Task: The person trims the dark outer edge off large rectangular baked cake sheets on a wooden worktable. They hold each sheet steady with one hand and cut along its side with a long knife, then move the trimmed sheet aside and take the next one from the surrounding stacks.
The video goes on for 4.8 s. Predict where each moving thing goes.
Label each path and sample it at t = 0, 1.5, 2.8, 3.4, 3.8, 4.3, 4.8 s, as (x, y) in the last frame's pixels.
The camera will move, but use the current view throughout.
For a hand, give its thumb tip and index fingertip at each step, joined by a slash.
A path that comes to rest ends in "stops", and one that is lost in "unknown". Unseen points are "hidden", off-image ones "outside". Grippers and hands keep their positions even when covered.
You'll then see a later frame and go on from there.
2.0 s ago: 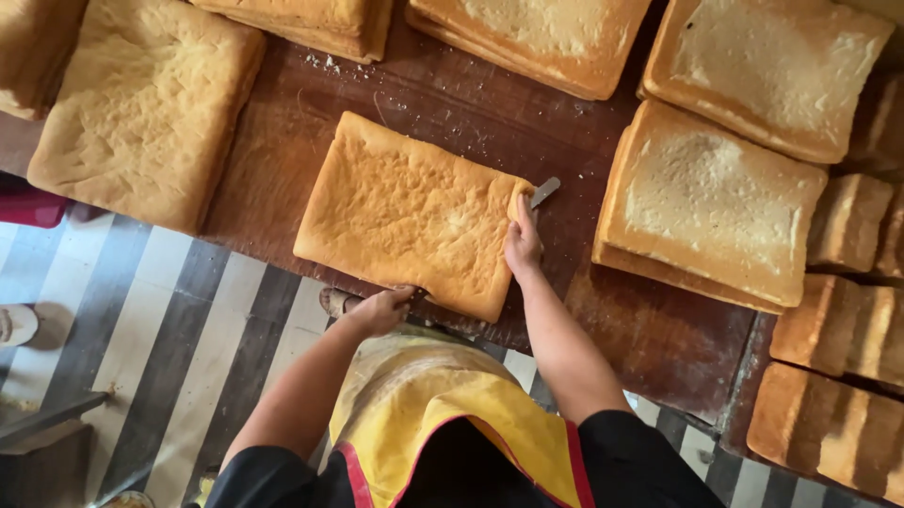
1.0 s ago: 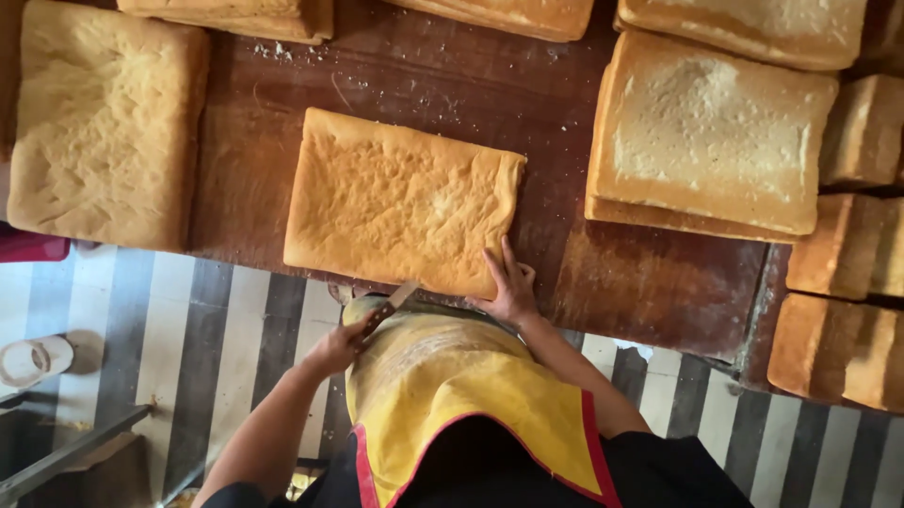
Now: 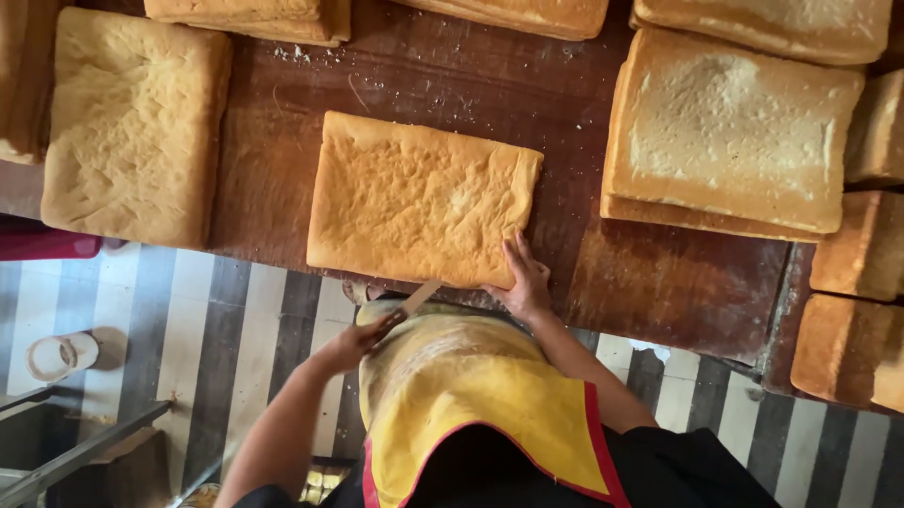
long knife with dark handle: (429, 288) (475, 268) (458, 280) (425, 300) (492, 278) (490, 289) (609, 276)
left hand: (374, 340)/(391, 311) (394, 326)/(415, 297) (374, 326)/(392, 305) (321, 352)/(350, 330) (422, 327)/(439, 309) (417, 324)/(434, 303) (520, 300)/(535, 291)
right hand: (485, 288)/(506, 239) (489, 289)/(505, 241) (504, 281)/(514, 270) (502, 277)/(507, 276) (499, 278)/(506, 277) (499, 280)/(507, 280) (534, 279)/(546, 287)

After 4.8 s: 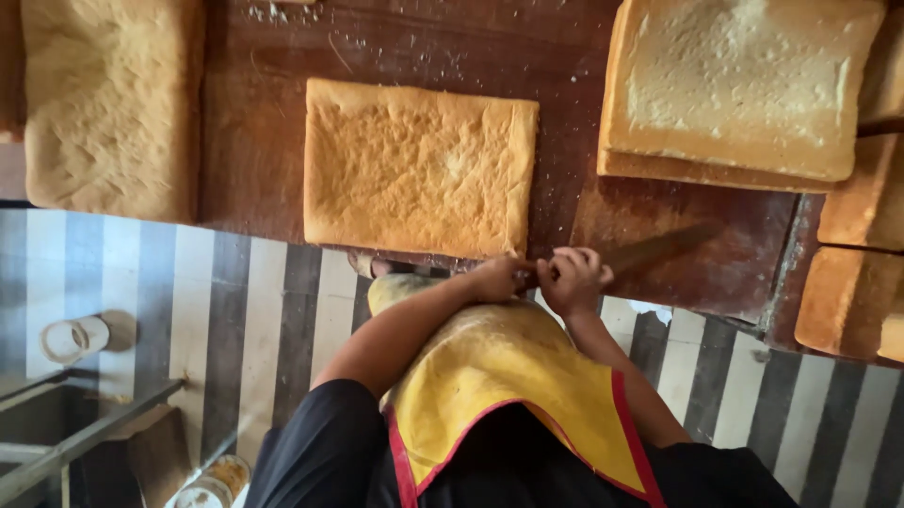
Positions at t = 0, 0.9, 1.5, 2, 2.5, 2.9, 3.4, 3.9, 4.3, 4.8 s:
light golden cake sheet: (420, 169) (360, 177) (383, 179) (142, 149) (101, 127) (95, 125) (111, 118) (100, 111) (81, 121) (74, 121)
left hand: (523, 282)/(539, 273) (270, 221)/(234, 194) (290, 183)/(280, 166) (126, 249)/(110, 239) (89, 226)/(100, 233) (63, 202)/(77, 203) (88, 214)/(100, 225) (137, 198)/(142, 201) (122, 198)/(146, 178) (370, 194)/(315, 155)
right hand: (539, 261)/(551, 269) (448, 185)/(465, 185) (476, 214)/(464, 215) (172, 105)/(168, 51) (185, 103)/(195, 86) (323, 181)/(334, 147) (336, 212)/(365, 164) (370, 218)/(387, 177) (434, 220)/(462, 190) (469, 185)/(499, 158)

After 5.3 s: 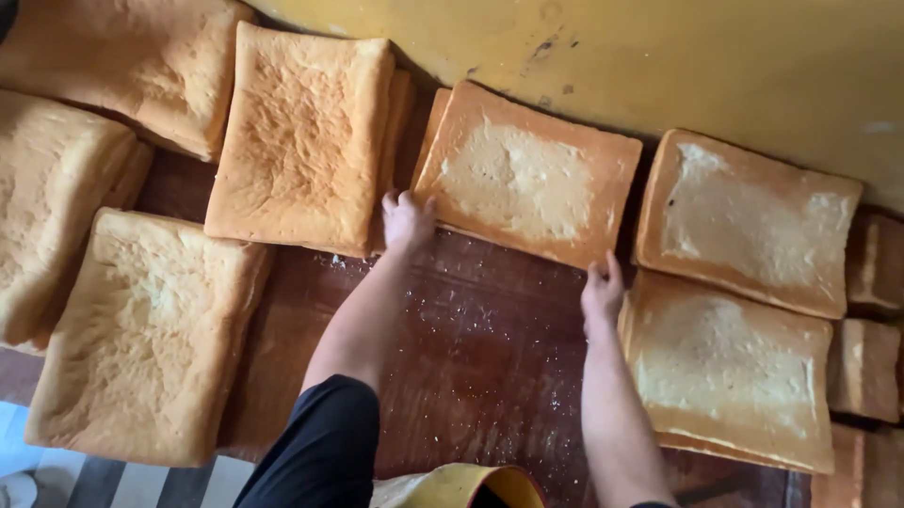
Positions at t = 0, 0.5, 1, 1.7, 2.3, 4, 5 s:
long knife with dark handle: (713, 488) (713, 488) (713, 488) (713, 488) (713, 488) (649, 472) (477, 380)
cake sheet with dark orange top and pale underside: (525, 174) (493, 265) (472, 384) (432, 446) (425, 386) (399, 369) (399, 369)
left hand: (435, 202)/(405, 189) (388, 299)/(366, 281) (364, 376)/(355, 377) (321, 353)/(343, 352) (335, 413)/(306, 375) (389, 434)/(358, 414) outside
right hand: (593, 264)/(617, 251) (548, 357)/(563, 337) (518, 499)/(527, 455) (602, 460)/(596, 440) (508, 485)/(528, 472) (568, 507)/outside (427, 472)/(436, 458)

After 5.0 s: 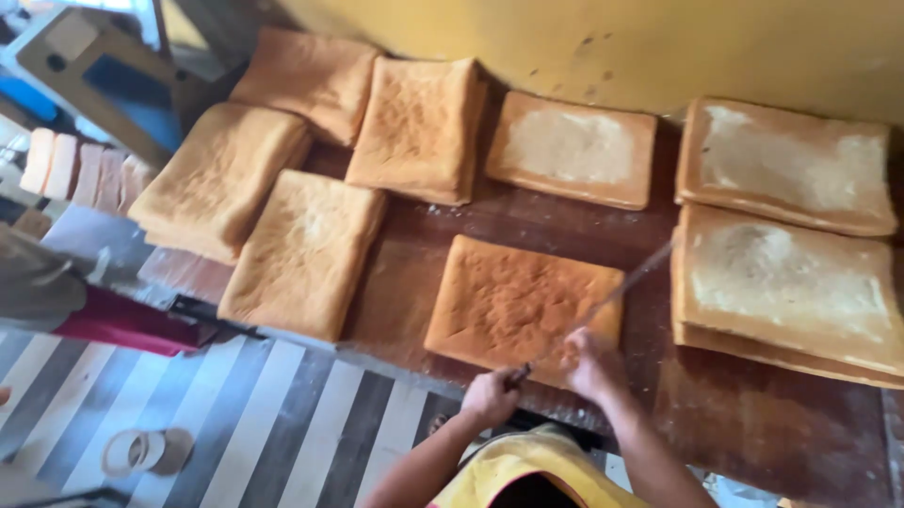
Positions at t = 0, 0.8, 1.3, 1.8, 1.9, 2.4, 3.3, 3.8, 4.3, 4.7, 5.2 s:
long knife with dark handle: (593, 310) (419, 214) (392, 268) (377, 264) (377, 264) (391, 313) (430, 298) (429, 313) (437, 325) (417, 309) (410, 275)
cake sheet with dark orange top and pale underside: (525, 308) (515, 299) (515, 306) (524, 300) (518, 301) (508, 308) (521, 317) (511, 314) (511, 319) (498, 328) (478, 304)
left hand: (520, 393)/(520, 384) (418, 300)/(413, 293) (415, 356)/(407, 363) (433, 342)/(420, 330) (429, 340)/(417, 336) (420, 384)/(419, 376) (460, 378)/(451, 358) (460, 398)/(452, 375) (458, 420)/(454, 396) (433, 400)/(430, 380) (421, 367)/(418, 351)
right hand: (568, 355)/(575, 346) (563, 350)/(583, 352) (577, 338)/(599, 331) (584, 342)/(624, 331) (578, 342)/(621, 323) (479, 333)/(481, 292) (461, 330)/(474, 291) (454, 333)/(463, 293) (458, 355)/(463, 312) (450, 315)/(458, 278) (428, 287)/(441, 248)

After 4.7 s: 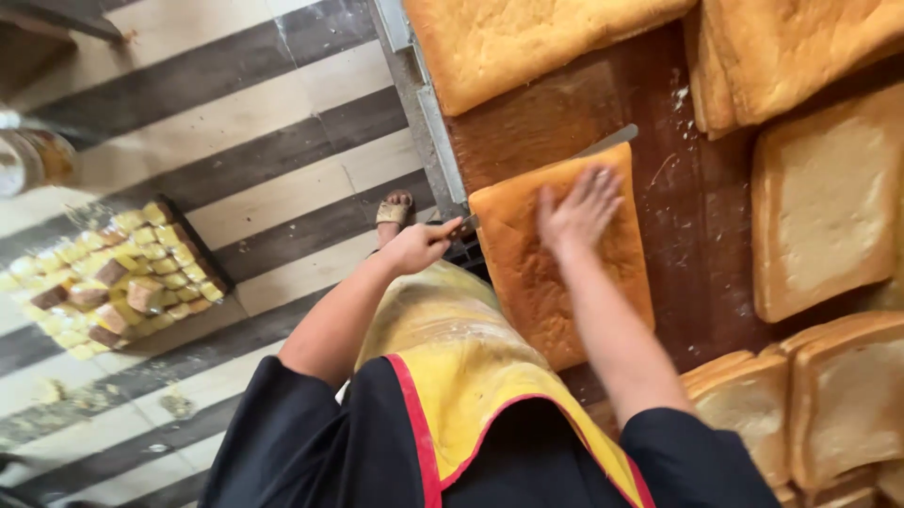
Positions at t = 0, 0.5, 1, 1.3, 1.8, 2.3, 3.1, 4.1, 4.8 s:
long knife with dark handle: (534, 183) (562, 140) (567, 153) (533, 173) (464, 211) (470, 220) (482, 215) (565, 193) (545, 211)
cake sheet with dark orange top and pale underside: (562, 254) (579, 223) (591, 235) (592, 240) (584, 247) (588, 252) (598, 248) (604, 253) (607, 263)
left hand: (445, 245)/(459, 220) (464, 203)/(477, 181) (472, 208)/(483, 188) (450, 224)/(464, 202) (450, 228)/(466, 206) (438, 235)/(458, 215) (433, 234)/(459, 214) (468, 246)/(493, 224) (445, 244)/(469, 225)
right hand: (540, 187)/(593, 162) (560, 140)/(625, 115) (565, 144)/(625, 122) (561, 148)/(623, 125) (558, 150)/(618, 133) (558, 151)/(618, 138) (509, 191)/(551, 169) (505, 197)/(547, 169) (552, 239)/(597, 221)

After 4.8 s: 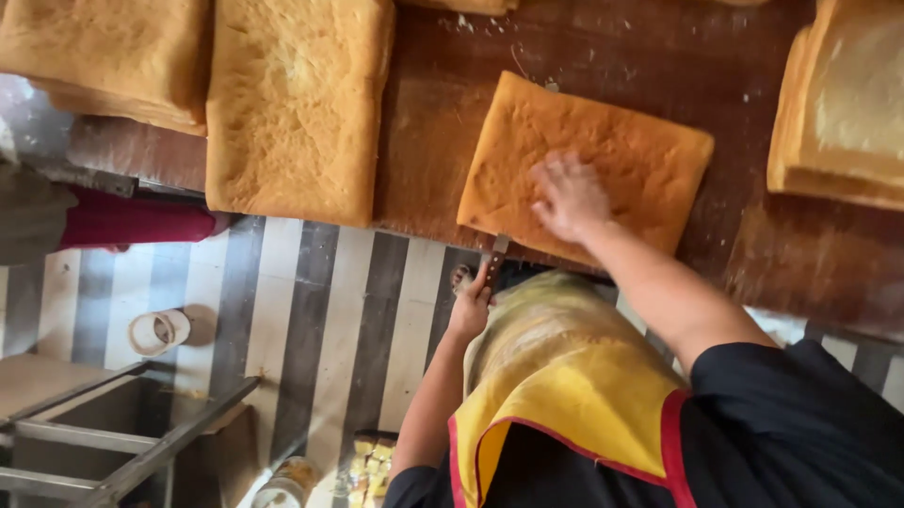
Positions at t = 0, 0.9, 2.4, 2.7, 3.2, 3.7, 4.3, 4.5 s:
long knife with dark handle: (514, 195) (514, 254) (548, 153) (548, 255) (559, 258) (557, 256) (585, 169) (574, 173)
cake sheet with dark orange top and pale underside: (585, 172) (608, 158) (599, 154) (613, 164) (619, 160) (616, 162) (609, 161) (606, 158)
left hand: (487, 292)/(486, 263) (510, 333)/(501, 305) (547, 265)/(536, 233) (552, 308)/(544, 270) (555, 304)/(548, 267) (551, 303)/(546, 265) (560, 270)/(554, 233) (552, 278)/(543, 241)
right hand: (531, 208)/(542, 160) (542, 229)/(529, 193) (540, 221)/(524, 197) (545, 229)/(531, 203) (545, 231)/(529, 204) (539, 226)/(525, 200) (679, 211)/(727, 193) (667, 197)/(712, 181)

